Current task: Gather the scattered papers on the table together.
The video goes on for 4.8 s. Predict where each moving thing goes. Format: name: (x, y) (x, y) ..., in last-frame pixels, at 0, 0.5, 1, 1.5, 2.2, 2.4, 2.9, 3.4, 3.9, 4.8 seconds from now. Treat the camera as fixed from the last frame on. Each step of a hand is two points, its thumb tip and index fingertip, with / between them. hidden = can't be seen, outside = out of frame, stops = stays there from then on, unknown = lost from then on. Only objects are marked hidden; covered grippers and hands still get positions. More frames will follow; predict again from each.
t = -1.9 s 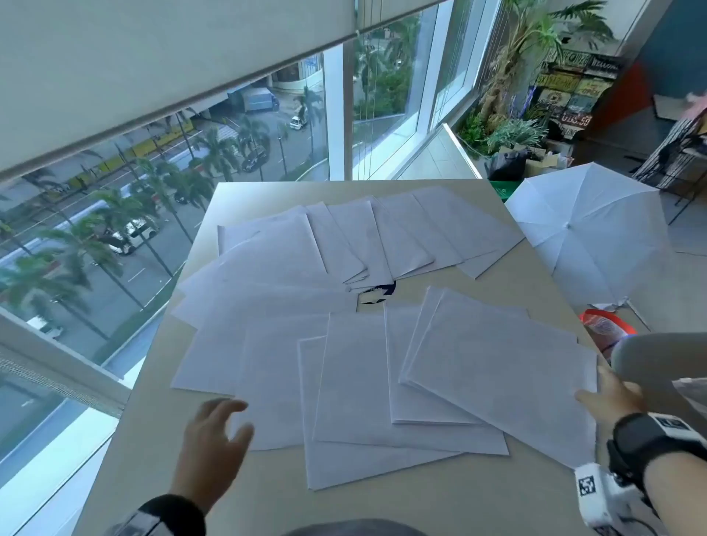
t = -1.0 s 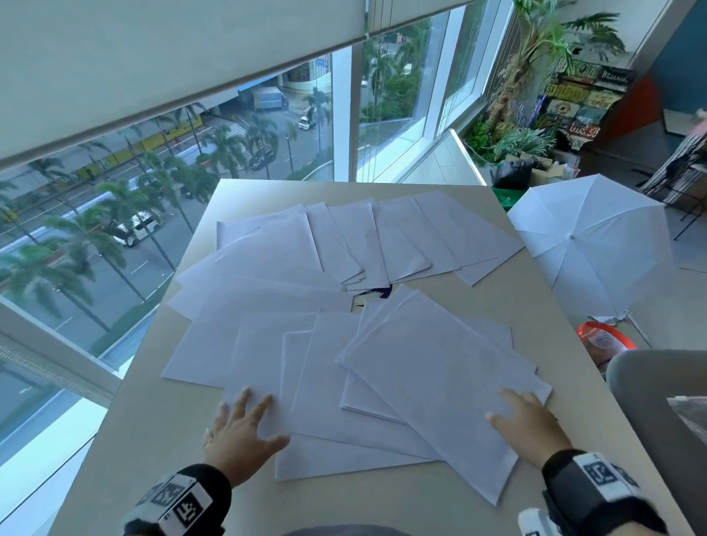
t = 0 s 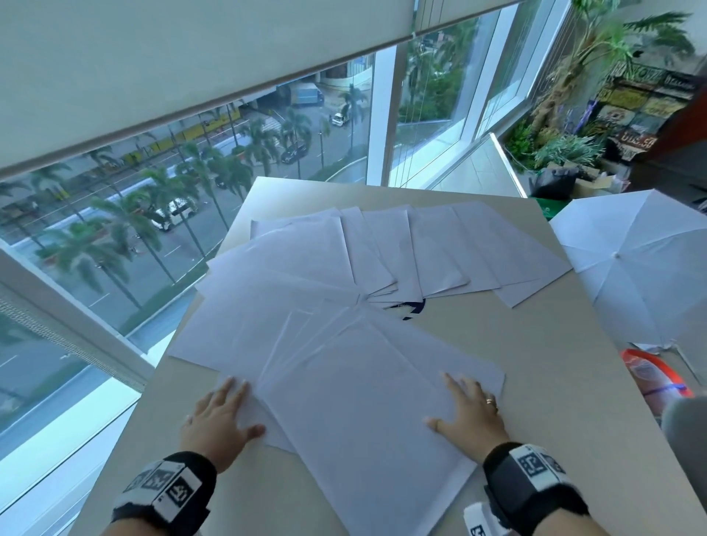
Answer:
white paper sheets: (359, 403) (333, 403) (301, 404) (281, 410) (268, 407) (264, 403) (269, 359) (263, 358) (267, 348) (261, 344)
left hand: (262, 416)/(242, 374) (240, 389)/(223, 368) (228, 397)/(198, 372) (219, 425)/(201, 400) (206, 421)/(196, 432) (204, 429)/(215, 424) (206, 358)/(199, 352) (209, 366)/(184, 369) (216, 382)/(212, 382) (203, 361)/(201, 367)
right hand: (425, 416)/(444, 369) (413, 406)/(443, 366) (376, 379)/(404, 359) (355, 373)/(369, 368) (326, 404)/(336, 400) (321, 392)/(324, 387) (327, 313)/(334, 303) (325, 344)/(340, 349) (321, 342)/(337, 329) (325, 348)/(350, 326)

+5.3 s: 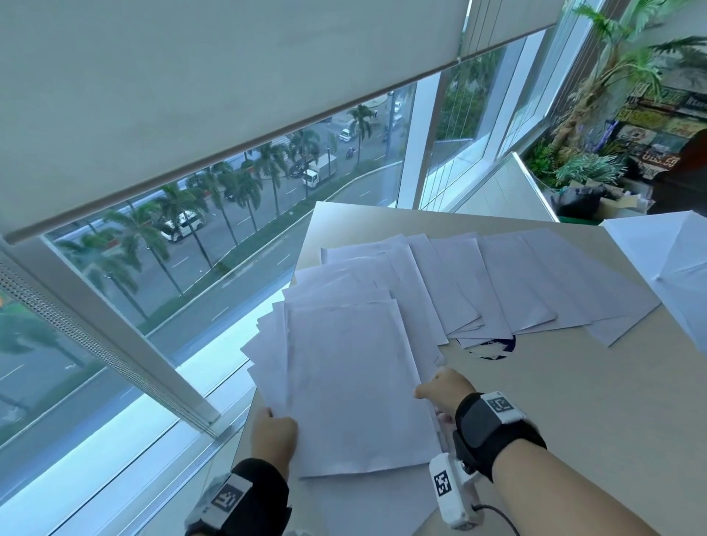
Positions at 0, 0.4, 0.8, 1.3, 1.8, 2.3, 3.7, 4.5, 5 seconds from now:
white paper sheets: (351, 385) (360, 368) (369, 329) (375, 321) (374, 327) (374, 330) (375, 350) (376, 335) (371, 326)
left hand: (291, 429)/(297, 416) (311, 405)/(298, 392) (317, 370)/(303, 351) (299, 350)/(295, 338) (331, 343)/(321, 352) (342, 352)/(342, 351) (348, 359)/(287, 346) (348, 344)/(288, 336) (340, 329)/(289, 320)
right hand: (418, 395)/(434, 393) (415, 374)/(435, 374) (424, 326)/(414, 320) (432, 320)/(428, 317) (427, 335)/(433, 325) (435, 331)/(436, 329) (523, 319)/(553, 298) (471, 305)/(468, 297) (469, 287)/(482, 275)

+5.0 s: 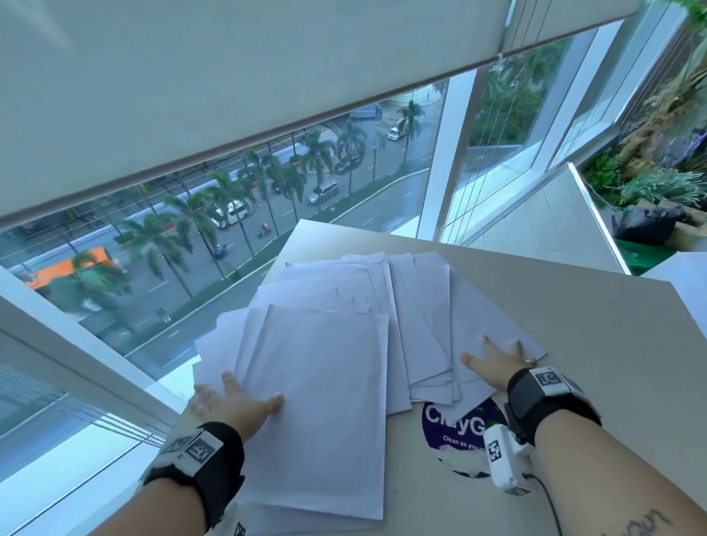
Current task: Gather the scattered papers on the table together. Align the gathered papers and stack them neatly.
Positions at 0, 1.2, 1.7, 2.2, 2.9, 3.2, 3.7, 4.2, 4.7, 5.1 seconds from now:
white paper sheets: (320, 392) (353, 373) (339, 380) (328, 415) outside outside outside outside outside outside
left hand: (279, 394)/(223, 371) (278, 358)/(253, 358) (258, 375)/(259, 371) (235, 416)/(238, 412) outside outside outside outside outside/(210, 535) outside
right hand: (459, 354)/(483, 336) (423, 346)/(445, 347) (403, 359)/(420, 360) (406, 413)/(406, 409) outside/(414, 512) outside/(411, 535) outside/(416, 518) outside outside/(425, 526) outside

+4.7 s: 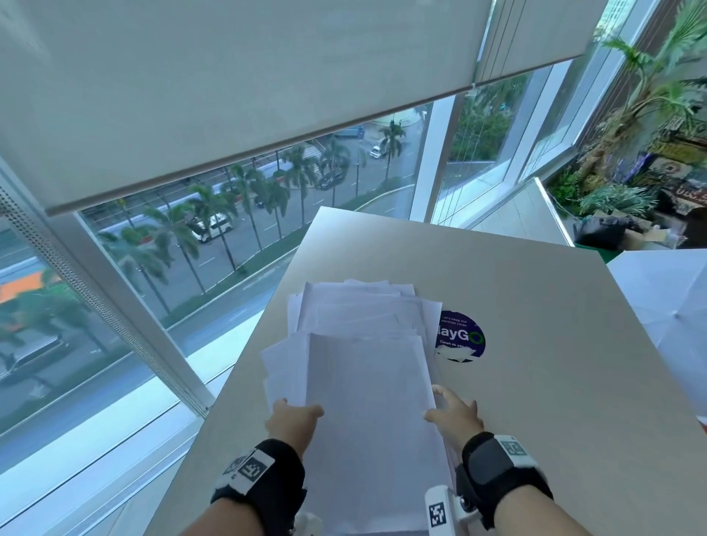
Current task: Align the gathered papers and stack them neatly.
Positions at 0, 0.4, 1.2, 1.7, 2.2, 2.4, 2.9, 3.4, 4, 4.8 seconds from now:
white paper sheets: (365, 411) (367, 413) (380, 413) (373, 419) (389, 423) (386, 423) (389, 425) (391, 420) (373, 420) (361, 419)
left hand: (320, 411)/(287, 401) (335, 412)/(319, 408) (352, 413)/(347, 409) (311, 440)/(308, 414) (327, 433)/(335, 420) (326, 427)/(334, 432) (341, 413)/(349, 417) (340, 439)/(350, 425) (285, 451)/(295, 444) (311, 422)/(294, 402)
right hand: (431, 414)/(432, 390) (429, 411)/(431, 408) (428, 404)/(432, 413) (449, 408)/(455, 418) (460, 410)/(454, 408) (455, 414)/(446, 411) (447, 418)/(437, 400) (448, 410)/(441, 404) (443, 403)/(436, 401) (424, 410)/(425, 392)

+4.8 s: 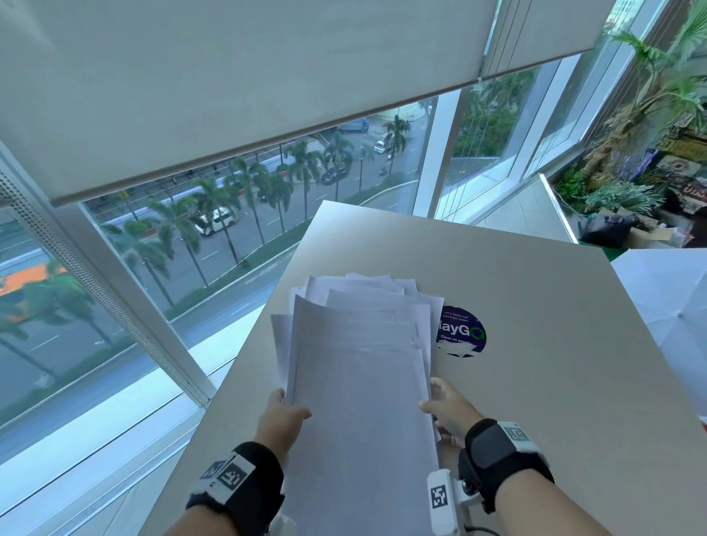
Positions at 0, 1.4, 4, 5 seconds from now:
white paper sheets: (360, 411) (354, 403) (375, 396) (386, 385)
left hand: (310, 414)/(294, 394) (282, 391)/(292, 382) (306, 387)/(311, 374) (312, 380)/(306, 370)
right hand: (422, 404)/(424, 386) (411, 381)/(422, 384) (439, 374)/(441, 371) (445, 372)/(440, 370)

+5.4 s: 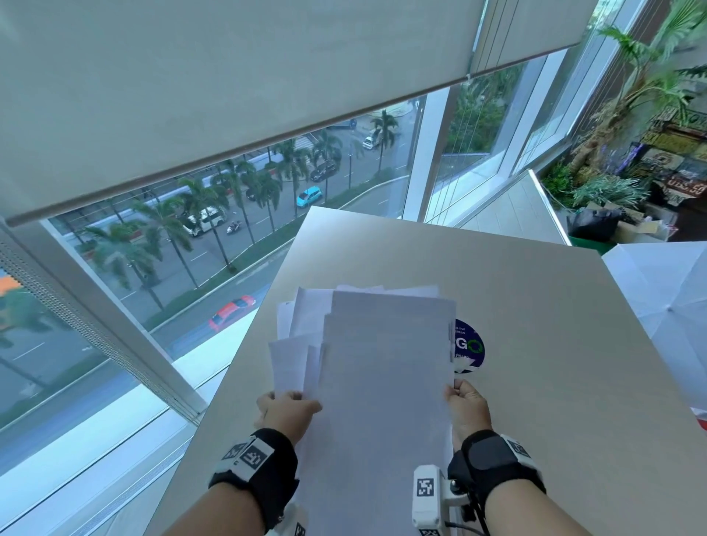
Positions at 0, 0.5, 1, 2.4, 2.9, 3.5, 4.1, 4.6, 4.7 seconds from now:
white paper sheets: (378, 411) (357, 414) (346, 424) (353, 433) (355, 450) (350, 463) (352, 470) (354, 445) (353, 442)
left hand: (324, 403)/(315, 404) (321, 419)/(309, 415) (286, 425)/(289, 420) (295, 412)/(292, 415) (307, 440)/(293, 416) (304, 469)/(299, 458) (301, 465)/(293, 458) (306, 461)/(299, 452) (310, 453)/(304, 448)
right hand: (441, 392)/(431, 386) (435, 394)/(429, 381) (428, 400)/(422, 406) (401, 416)/(421, 382) (426, 442)/(429, 398) (406, 454)/(416, 432) (403, 458)/(418, 430) (415, 440)/(403, 426) (416, 435)/(404, 416)

